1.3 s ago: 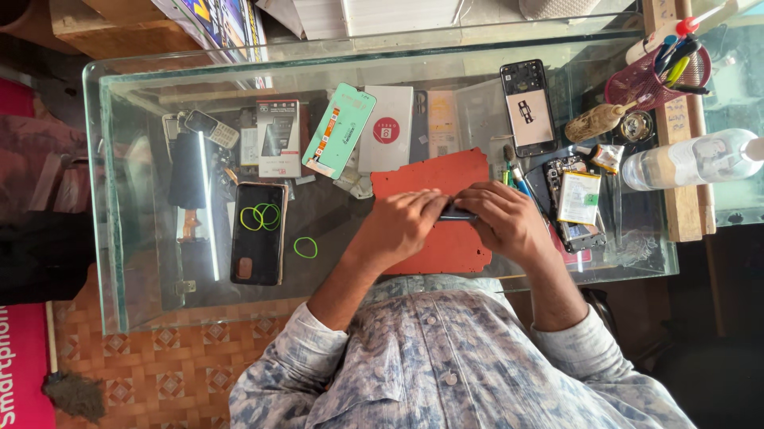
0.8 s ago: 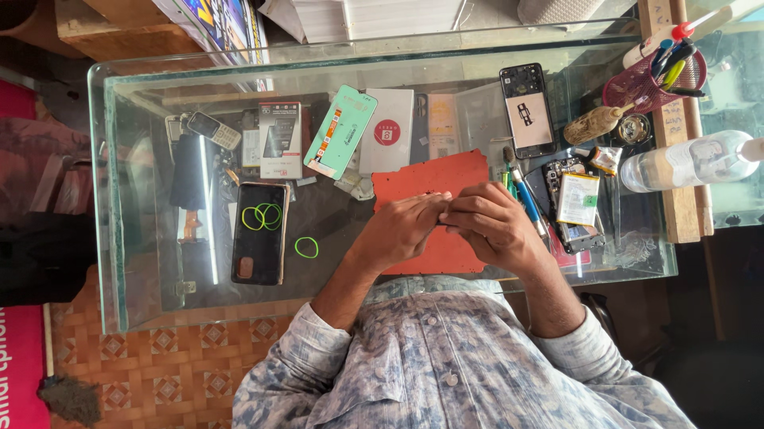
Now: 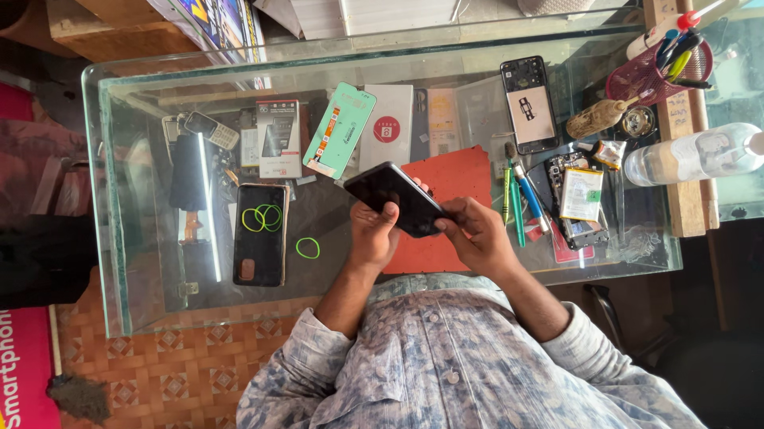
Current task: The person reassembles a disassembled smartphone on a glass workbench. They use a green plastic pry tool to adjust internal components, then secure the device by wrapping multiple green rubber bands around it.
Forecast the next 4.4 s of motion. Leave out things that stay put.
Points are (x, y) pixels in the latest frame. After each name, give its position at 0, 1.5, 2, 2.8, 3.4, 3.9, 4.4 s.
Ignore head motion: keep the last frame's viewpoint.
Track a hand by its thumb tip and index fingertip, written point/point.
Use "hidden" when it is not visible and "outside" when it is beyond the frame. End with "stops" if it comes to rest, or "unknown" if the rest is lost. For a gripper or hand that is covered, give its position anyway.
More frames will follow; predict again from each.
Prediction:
black smartphone: (395, 199) (432, 228) (420, 229) (416, 227) (411, 224) (439, 214) (435, 222)
left hand: (395, 209)/(401, 182) (410, 236)/(406, 233) (416, 229)/(411, 224) (412, 223)/(408, 220) (413, 218)/(407, 219) (409, 217)/(408, 211) (421, 234)/(423, 215)
right hand: (437, 223)/(439, 207) (451, 242)/(445, 225) (433, 233)/(431, 222) (429, 229)/(426, 218) (426, 224)/(432, 219) (510, 174)/(510, 170) (449, 233)/(447, 211)

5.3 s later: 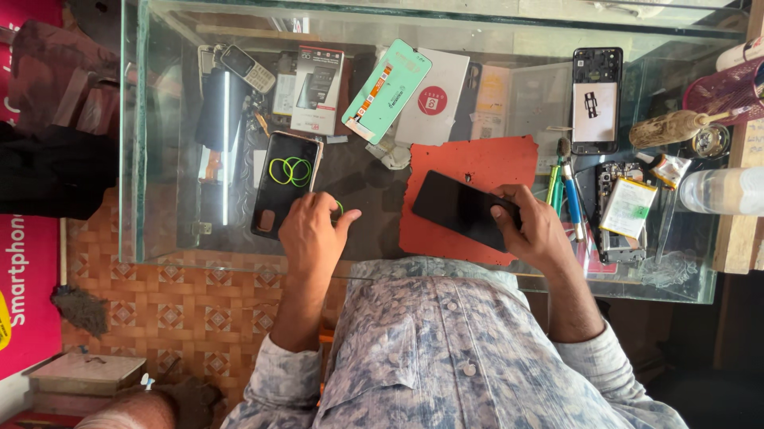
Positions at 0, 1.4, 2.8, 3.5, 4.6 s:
black smartphone: (466, 210) (473, 206) (443, 221) (478, 257) (302, 192)
green rubber band: (338, 209) (517, 220) (545, 222) (516, 245) hidden
green rubber band: (281, 170) (281, 170) (281, 170) (281, 170) (300, 184)
left hand: (358, 211)/(333, 209) (452, 192)/(452, 188) (443, 211)/(471, 203) (480, 238)/(492, 265) (315, 207)/(293, 181)
right hand: (497, 209)/(501, 193) (666, 255)/(630, 273) (700, 271)/(655, 283) (497, 279)/(506, 219) (485, 221)/(476, 197)

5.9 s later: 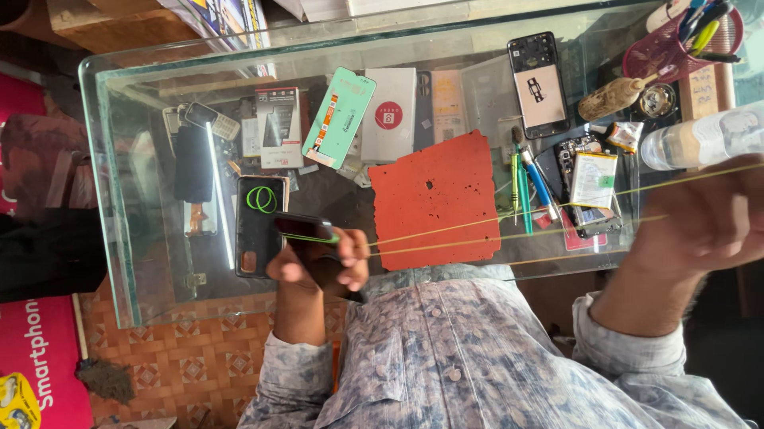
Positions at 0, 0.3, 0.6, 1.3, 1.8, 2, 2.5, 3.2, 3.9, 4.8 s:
black smartphone: (318, 254) (370, 224) (400, 238) (444, 239) (420, 246) (450, 247) (414, 252) (268, 225) (272, 229) (325, 242)
green rubber band: (310, 237) (329, 209) (353, 238) (390, 261) (416, 278) (407, 279) (387, 282) hidden hidden (337, 276)
green rubber band: (513, 226) (473, 239) (461, 224) (443, 239) (503, 199) (455, 250) (422, 242) (266, 224) (271, 210) (319, 222)
green rubber band: (259, 198) (259, 198) (259, 198) (259, 198) (259, 198) (259, 198) (259, 198) (259, 198) hidden (359, 214)
left hand: (285, 271)/(347, 260) (369, 225)/(363, 185) (408, 252)/(397, 204) (418, 244)/(454, 245) (376, 233)/(431, 231) (436, 247)/(430, 278) (401, 233)/(429, 257) (276, 237)/(266, 219) (283, 225)/(255, 197) (324, 254)/(351, 203)
right hand: (752, 211)/(763, 197) (443, 278)/(455, 218) (441, 242)/(444, 227) (480, 247)/(510, 244) (487, 213)/(496, 159) (443, 263)/(445, 245) (449, 232)/(439, 219) (466, 224)/(461, 215) (454, 234)/(449, 224) (404, 252)/(409, 214)

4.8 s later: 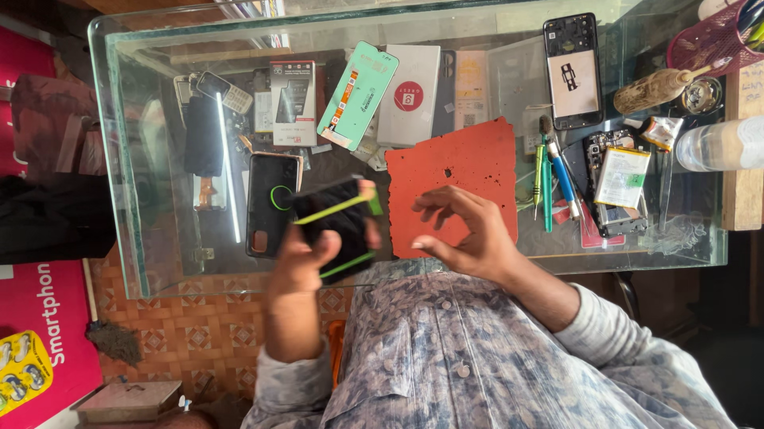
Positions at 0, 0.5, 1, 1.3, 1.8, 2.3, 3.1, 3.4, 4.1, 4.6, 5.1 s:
black smartphone: (335, 229) (396, 229) (355, 227) (458, 281) (417, 234) (392, 198) (298, 221) (285, 228) (354, 255) (413, 239) (373, 242)
green rubber band: (346, 265) (401, 268) (365, 259) (377, 254) (397, 247) (416, 241) (323, 256) (283, 268) (341, 298) (397, 279) (355, 277)
green rubber band: (332, 210) (393, 204) (351, 212) (433, 278) (416, 237) (371, 167) (291, 197) (290, 201) (364, 227) (427, 208) (386, 214)
green rubber band: (372, 203) (442, 195) (508, 207) (526, 255) (440, 244) (402, 194) (315, 217) (298, 224) (365, 257) (424, 242) (376, 237)
green rubber band: (282, 198) (282, 198) (282, 198) (282, 198) (282, 198) (282, 198) hidden hidden (380, 221) (429, 216) (494, 211)
left hand: (335, 242)/(364, 189) (388, 226)/(419, 191) (349, 232)/(388, 221) (458, 292)/(468, 248) (429, 242)/(420, 221) (371, 172)/(377, 161) (310, 225)/(290, 207) (290, 231)/(272, 208) (352, 267)/(368, 242) (412, 245)/(423, 215) (366, 245)/(376, 218)
right hand: (416, 243)/(423, 204) (451, 200)/(458, 206) (706, 205)/(682, 223) (496, 305)/(507, 220) (433, 276)/(429, 230) (430, 266)/(438, 205) (406, 255)/(397, 207) (407, 256)/(397, 213) (411, 236)/(404, 204) (461, 211)/(458, 209) (565, 197)/(551, 229)

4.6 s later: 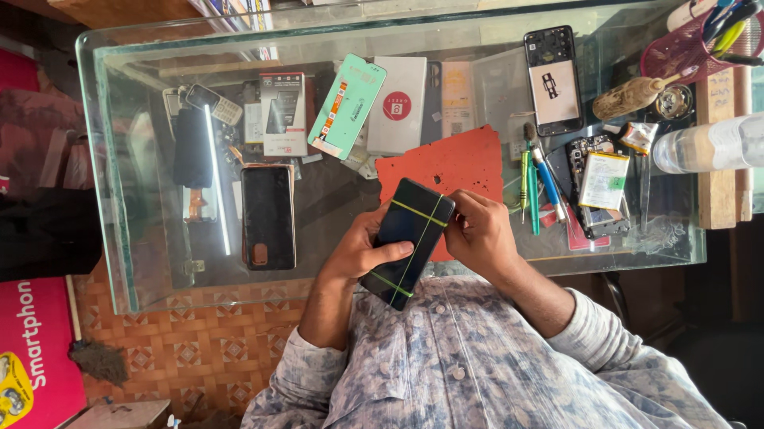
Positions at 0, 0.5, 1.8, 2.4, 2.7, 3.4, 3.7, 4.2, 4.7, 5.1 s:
black smartphone: (406, 243) (366, 248) (416, 198) (432, 221) (425, 209) (420, 226) (416, 227) (417, 227) (420, 243) (453, 271)
green rubber band: (392, 284) (350, 283) (447, 230) (450, 252) (441, 250) (439, 270) (437, 270) (438, 269) (428, 292) (437, 318)
green rubber band: (419, 212) (378, 219) (395, 176) (432, 211) (417, 185) (406, 194) (404, 198) (402, 199) (417, 206) (465, 232)
green rubber band: (417, 247) (370, 243) hidden (448, 227) (439, 205) (430, 214) (431, 217) (428, 221) (431, 243) (463, 274)
green rubber band: (425, 218) (464, 215) (491, 224) (420, 220) (410, 202) (404, 243) (402, 244) (399, 244) (404, 253) (441, 273)
left hand: (406, 250)/(415, 220) (359, 251)/(369, 224) (419, 194)/(404, 169) (447, 228)/(436, 201) (437, 205)/(422, 175) (364, 190)/(399, 150) (364, 180)/(409, 173) (356, 214)/(408, 158) (373, 197)/(413, 161) (415, 199)/(467, 169)
right hand: (453, 214)/(449, 212) (552, 197)/(539, 230) (461, 262)/(477, 193) (430, 269)/(427, 235) (458, 238)/(463, 221) (456, 271)/(441, 223) (455, 270)/(441, 223) (457, 271)/(453, 224) (487, 276)/(481, 249) (494, 239)/(504, 200)

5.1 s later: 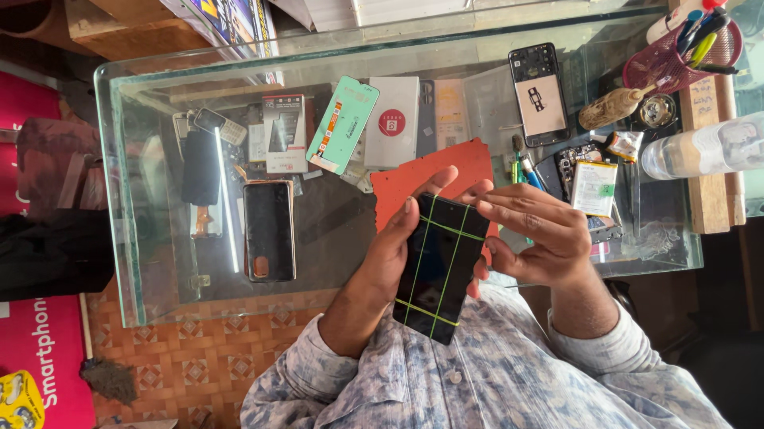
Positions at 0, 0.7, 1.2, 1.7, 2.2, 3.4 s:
black smartphone: (441, 267) (448, 258) (447, 258) (448, 256) (443, 251) (429, 232)
green rubber band: (426, 312) (436, 304) (437, 302) (441, 300) (435, 297) (436, 279)
green rubber band: (451, 229) (453, 221) (453, 220) (453, 215) (451, 211) (418, 185)
green rubber band: (450, 269) (458, 261) (459, 260) (460, 257) (456, 253) (439, 234)
green rubber band: (419, 260) (427, 254) (428, 255) (429, 254) (424, 249) (411, 237)
left hand: (402, 198)/(452, 170) (406, 217)/(456, 178) (408, 214)/(450, 177) (408, 199)/(447, 176) (404, 193)/(446, 176) (366, 174)/(424, 152)
right hand: (480, 236)/(485, 197) (492, 224)/(492, 191) (492, 220)/(492, 189) (494, 215)/(490, 189) (491, 209)/(489, 181) (490, 219)/(498, 157)

